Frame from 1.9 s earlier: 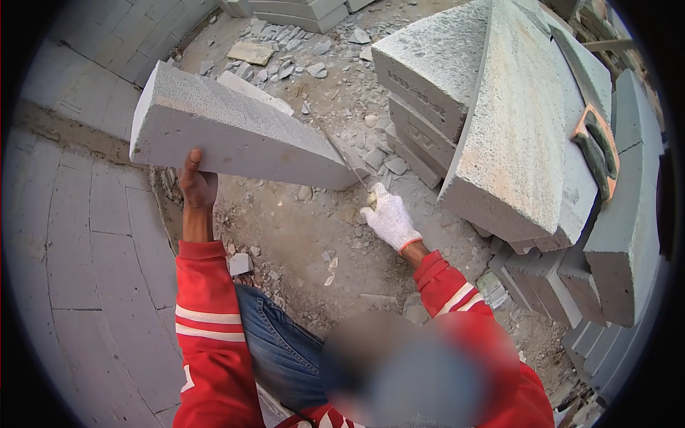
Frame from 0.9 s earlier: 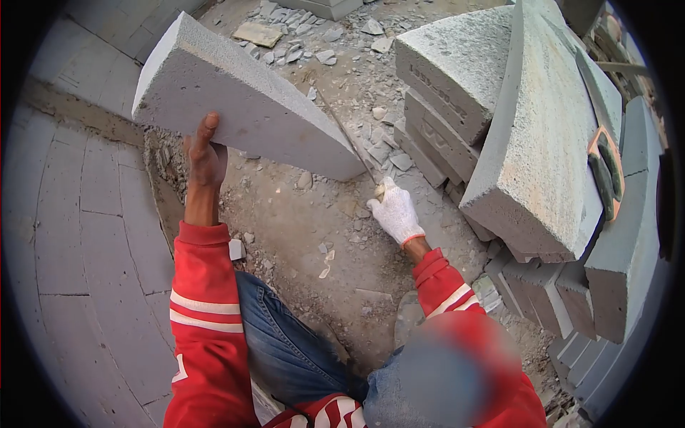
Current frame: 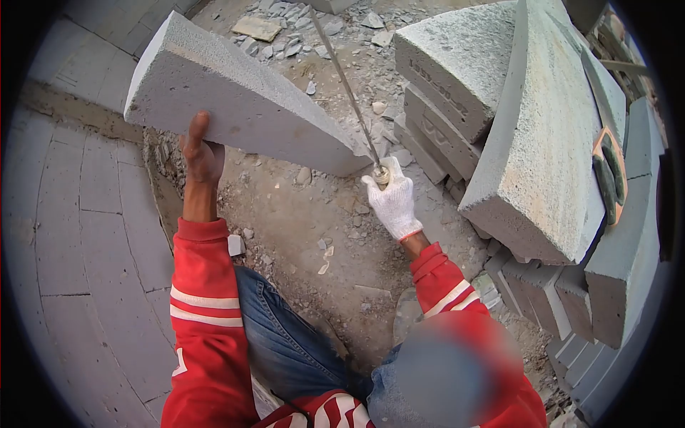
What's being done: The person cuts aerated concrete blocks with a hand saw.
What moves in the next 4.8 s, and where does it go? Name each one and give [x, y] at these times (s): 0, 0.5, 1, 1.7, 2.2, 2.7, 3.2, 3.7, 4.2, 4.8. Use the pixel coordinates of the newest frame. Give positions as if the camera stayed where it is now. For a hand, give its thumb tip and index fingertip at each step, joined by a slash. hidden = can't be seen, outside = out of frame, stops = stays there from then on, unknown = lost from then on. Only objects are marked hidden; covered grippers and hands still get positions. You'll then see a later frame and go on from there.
machete: [351, 98] [353, 93] [361, 88] [360, 150] [360, 144] [357, 143] [358, 143] [357, 144] [365, 148] [363, 131]
left hand: [200, 117]/[205, 96] [193, 117]/[206, 96] [190, 115]/[203, 94] [192, 117]/[203, 94] [193, 118]/[201, 93] [196, 118]/[204, 93] [193, 116]/[205, 94] [191, 117]/[203, 94] [201, 98]/[212, 79] [198, 106]/[210, 83]
right hand: [367, 177]/[380, 167] [368, 175]/[381, 164] [369, 175]/[381, 167] [371, 192]/[382, 181] [373, 200]/[384, 189] [373, 198]/[383, 187] [372, 200]/[381, 189] [370, 200]/[380, 189] [377, 197]/[387, 191] [373, 194]/[384, 188]

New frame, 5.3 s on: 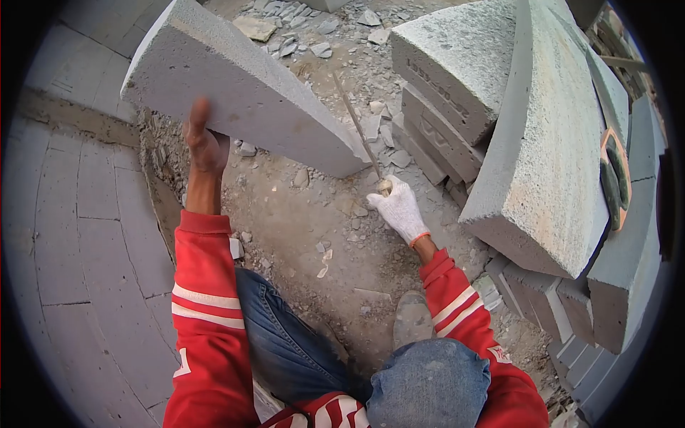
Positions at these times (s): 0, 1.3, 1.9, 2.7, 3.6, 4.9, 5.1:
long grey concrete block: [244, 94] [246, 89] [234, 105] [203, 161] [210, 153] [206, 195] [206, 193]
machete: [360, 132] [363, 126] [367, 171] [341, 196] [348, 126] [322, 173] [316, 148]
left hand: [195, 105]/[209, 80] [201, 93]/[214, 72] [236, 111]/[195, 78] [199, 187]/[182, 155] [199, 183]/[186, 153] [159, 232]/[168, 224] [162, 235]/[172, 237]
right hand: [370, 200]/[380, 196] [367, 202]/[378, 197] [373, 225]/[385, 216] [353, 235]/[365, 219] [352, 219]/[366, 202] [344, 235]/[354, 219] [342, 229]/[353, 210]

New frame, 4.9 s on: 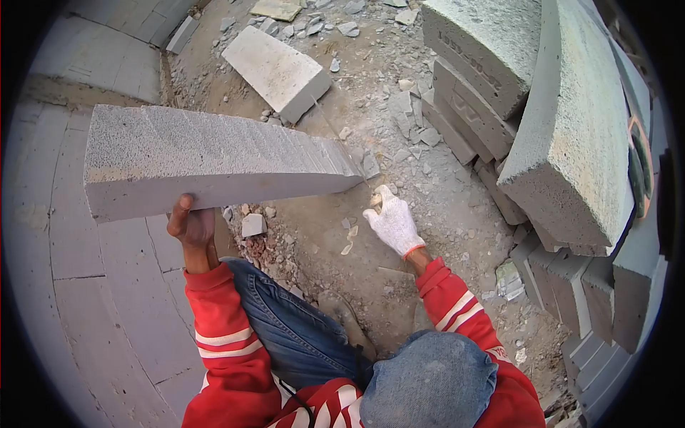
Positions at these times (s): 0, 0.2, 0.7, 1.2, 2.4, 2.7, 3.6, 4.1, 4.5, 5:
long grey concrete block: [223, 163] [223, 161] [225, 155] stops
machete: [345, 147] [334, 118] [334, 95] [346, 93] [351, 155] [311, 122] [334, 115] [332, 116] [344, 109] [356, 99]
left hand: [175, 199]/[184, 192] [178, 202]/[187, 204] [183, 197]/[194, 198] [189, 195]/[193, 178] [187, 197]/[196, 186] [186, 195]/[194, 182] [181, 194]/[191, 192] [187, 195]/[191, 189] [189, 194]/[194, 170] [188, 198]/[190, 172]
right hand: [366, 210]/[376, 194] [362, 201]/[374, 182] [361, 196]/[374, 177] [367, 198]/[380, 176] [370, 222]/[379, 204] [358, 220]/[368, 199] [362, 208]/[373, 186] [363, 209]/[373, 188] [366, 204]/[376, 188] [369, 195]/[381, 177]

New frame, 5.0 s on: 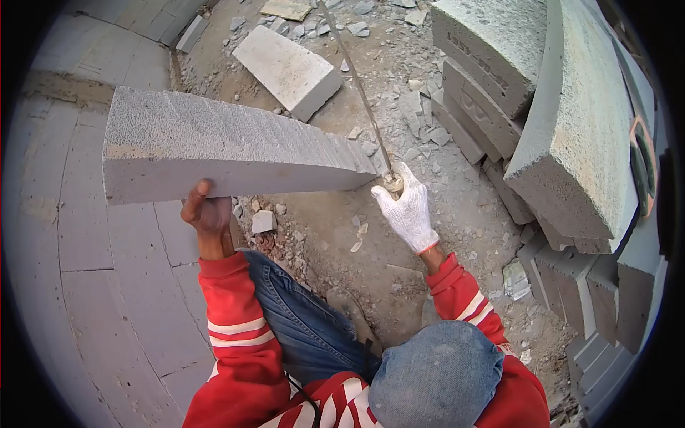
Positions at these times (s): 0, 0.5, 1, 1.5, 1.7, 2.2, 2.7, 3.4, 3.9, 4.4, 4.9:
long grey concrete block: [240, 150] [241, 150] [243, 149] [244, 147] [241, 148] [230, 149] [201, 166] [345, 198] [334, 169] [334, 139] [275, 71]
machete: [362, 96] [362, 124] [360, 138] [376, 160] [380, 143] [401, 157] stops
left hand: [198, 192]/[200, 167] [196, 195]/[201, 169] [199, 191]/[202, 167] [201, 187]/[204, 164] [202, 190]/[202, 163] [194, 185]/[198, 166] [157, 185]/[160, 159] [277, 164]/[290, 158] [342, 166]/[307, 169] [313, 124]/[316, 115] [332, 107]/[287, 99]
right hand: [376, 191]/[388, 174] [378, 198]/[389, 182] [381, 202]/[391, 189] [383, 209]/[394, 195] [387, 206]/[400, 189] [413, 221]/[428, 205] [350, 208]/[342, 138] [394, 260]/[393, 208] [370, 247]/[388, 192] [390, 238]/[422, 195] [332, 147]/[345, 113]

